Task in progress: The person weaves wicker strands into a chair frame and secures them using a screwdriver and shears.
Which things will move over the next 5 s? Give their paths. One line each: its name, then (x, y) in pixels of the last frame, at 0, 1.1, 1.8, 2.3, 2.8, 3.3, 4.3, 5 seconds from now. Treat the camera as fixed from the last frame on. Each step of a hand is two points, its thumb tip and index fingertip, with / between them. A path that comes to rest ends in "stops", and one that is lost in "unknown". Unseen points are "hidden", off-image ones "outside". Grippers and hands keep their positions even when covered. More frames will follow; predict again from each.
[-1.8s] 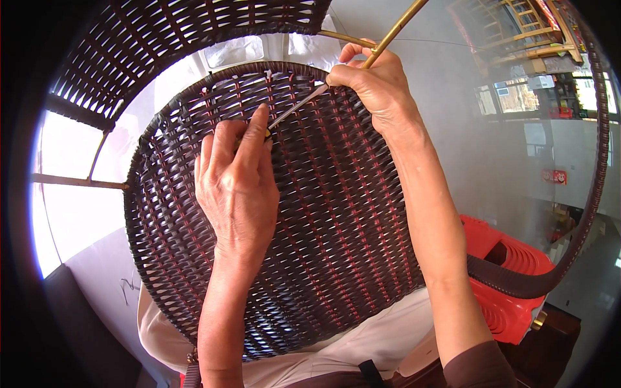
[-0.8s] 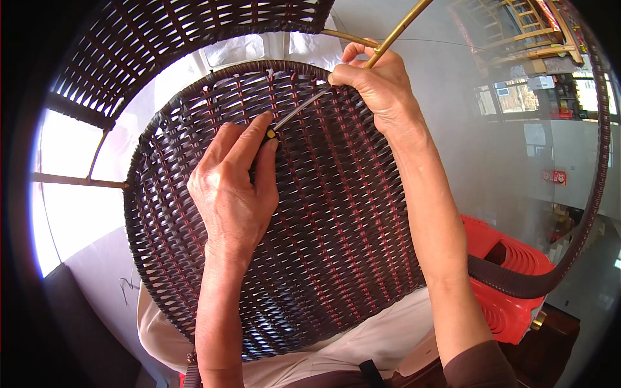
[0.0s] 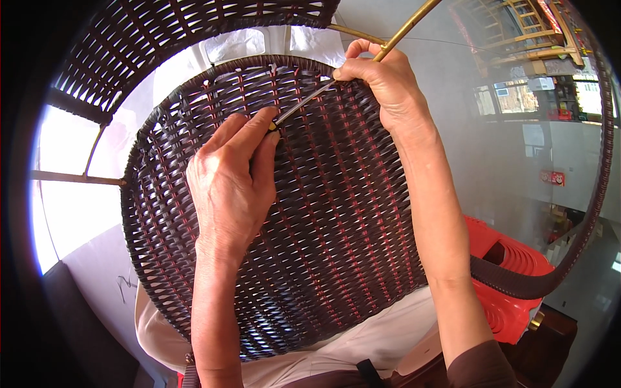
dark wicker chair with gold frame: (287, 191) (291, 190) (309, 189) (311, 187) (311, 191) (291, 195) (290, 200) (285, 199)
yellow and black screwdriver: (277, 124) (282, 125) (293, 130) (293, 128) (296, 126) (302, 100) (316, 84) (302, 83)
left hand: (268, 137)/(268, 116) (274, 136)/(276, 116) (291, 144)/(286, 123) (286, 139)/(283, 118) (289, 138)/(285, 119) (273, 126)/(281, 112) (281, 115)/(302, 84) (295, 86)/(285, 96)
right hand: (337, 68)/(345, 63) (339, 70)/(344, 62) (342, 77)/(341, 62) (349, 90)/(346, 77) (347, 89)/(345, 77) (343, 84)/(339, 73) (334, 84)/(330, 73) (336, 84)/(332, 74)

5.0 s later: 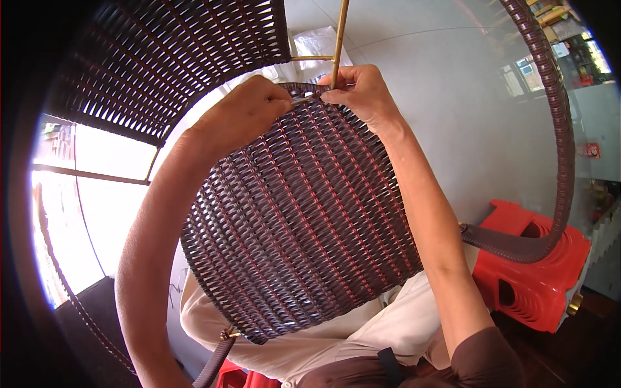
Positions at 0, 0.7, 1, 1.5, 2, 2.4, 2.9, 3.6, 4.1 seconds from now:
dark wicker chair with gold frame: (299, 192) (302, 205) (301, 197) (297, 196) (305, 191) (306, 189) (305, 188) (311, 184) (315, 183)
yellow and black screwdriver: (292, 103) (281, 121) (276, 130) (269, 143) (271, 138) (270, 139) (283, 145) (282, 134) (287, 134)
left hand: (286, 106)/(284, 114) (300, 134)/(299, 130) (292, 130)/(290, 123) (270, 160)/(266, 138) (272, 160)/(264, 135) (271, 159)/(264, 136) (278, 165)/(277, 140) (284, 144)/(278, 126) (286, 143)/(280, 127)
right hand: (322, 97)/(319, 89) (324, 99)/(318, 87) (324, 97)/(319, 85) (321, 86)/(326, 84) (322, 92)/(330, 87) (325, 90)/(331, 83) (332, 85)/(331, 84) (325, 95)/(320, 93) (324, 100)/(322, 97)

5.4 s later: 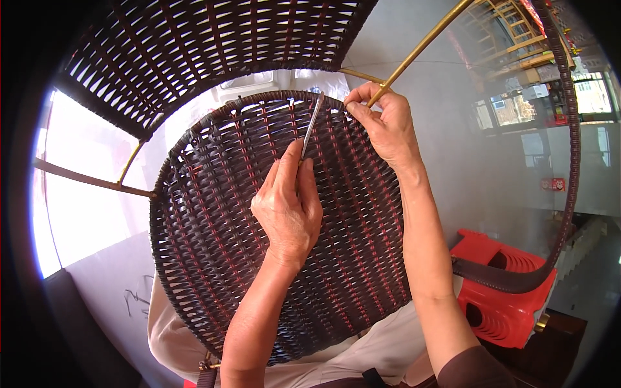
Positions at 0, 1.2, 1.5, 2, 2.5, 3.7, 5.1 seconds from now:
dark wicker chair with gold frame: (322, 209) (264, 217) (264, 213) (259, 220) (269, 217) stops
yellow and black screwdriver: (304, 151) (308, 145) (309, 145) (312, 141) stops
left hand: (301, 161)/(296, 144) (307, 157)/(302, 140) (309, 159)/(304, 141) (311, 157)/(305, 139) stops
right hand: (348, 104)/(349, 104) (362, 115)/(361, 108) (360, 118)/(353, 111) (361, 98)/(354, 102) (357, 104)/(356, 107) (357, 107)/(364, 114) (361, 106)/(359, 104)

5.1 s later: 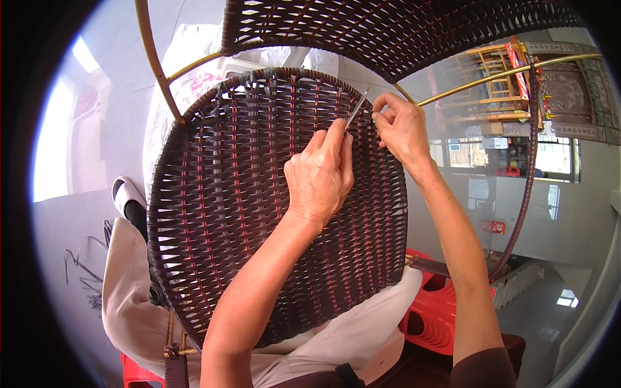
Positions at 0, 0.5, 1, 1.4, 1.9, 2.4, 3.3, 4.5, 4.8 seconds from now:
dark wicker chair with gold frame: (277, 189) (277, 188) (278, 191) (280, 195) (302, 194) (295, 184) (301, 183) (309, 183) (308, 186)
yellow and black screwdriver: (345, 129) (347, 127) (345, 128) (350, 131) (401, 192) (399, 194) (397, 194) stops
left hand: (342, 140)/(340, 125) (347, 138)/(342, 124) (342, 139)/(340, 124) (343, 139)/(344, 125) (354, 120)/(357, 114) (363, 118)/(360, 112) (369, 118)/(369, 113) (355, 111)/(365, 106) (352, 109)/(364, 106)
right hand: (377, 115)/(376, 113) (380, 114)/(374, 109) (383, 120)/(372, 112) (381, 146)/(378, 131) (407, 182)/(395, 177) (402, 191)/(391, 182) (399, 194)/(389, 186) (395, 192)/(384, 184) (394, 193)/(383, 183)

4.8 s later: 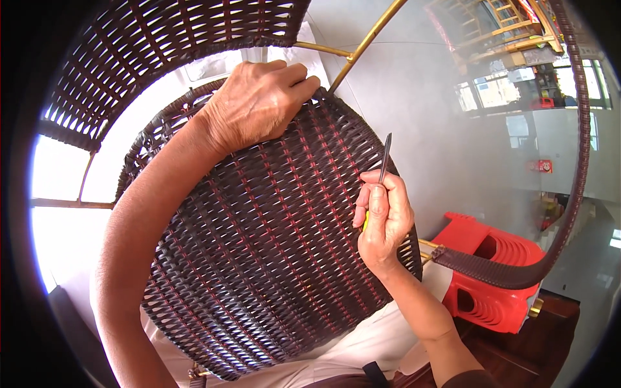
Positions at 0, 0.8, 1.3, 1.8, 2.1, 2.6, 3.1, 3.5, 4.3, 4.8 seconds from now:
yellow and black screwdriver: (379, 183) (378, 182) (378, 183) (377, 183) (377, 182) (372, 182) (357, 168) (366, 135) (367, 137) (358, 136)
left hand: (293, 94)/(308, 82) (297, 97)/(310, 87) (299, 94)/(306, 88) (302, 88)/(307, 81) (302, 90)/(305, 84) (306, 94)/(297, 88) (315, 96)/(310, 95) (315, 98)/(316, 89) (310, 95)/(319, 87) (299, 96)/(312, 83)
right hand: (377, 187)/(362, 176) (374, 187)/(360, 176) (374, 188)/(359, 177) (374, 186)/(360, 177) (372, 187)/(359, 176) (367, 187)/(356, 177) (356, 176)/(349, 165) (363, 145)/(361, 117) (366, 143)/(369, 112) (357, 143)/(363, 111)

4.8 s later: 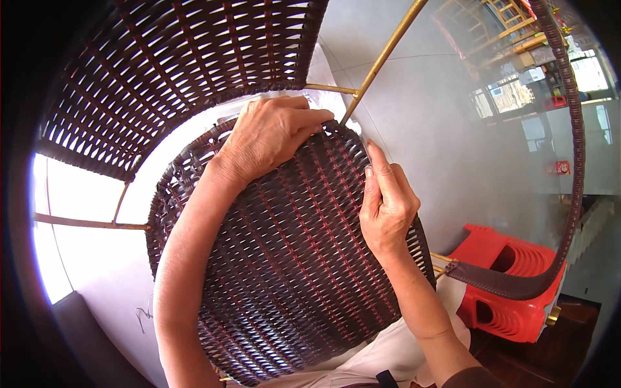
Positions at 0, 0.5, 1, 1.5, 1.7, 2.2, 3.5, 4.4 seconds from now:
yellow and black screwdriver: (370, 163) (370, 162) (369, 163) (369, 162) (367, 163) (352, 160) (346, 158) (344, 157)
right hand: (369, 169)/(373, 140) (368, 170)/(372, 140) (369, 169)/(371, 140) (368, 169)/(371, 140) (367, 170)/(371, 140) (368, 187)/(357, 154) (358, 182)/(352, 150) (358, 180)/(350, 149)

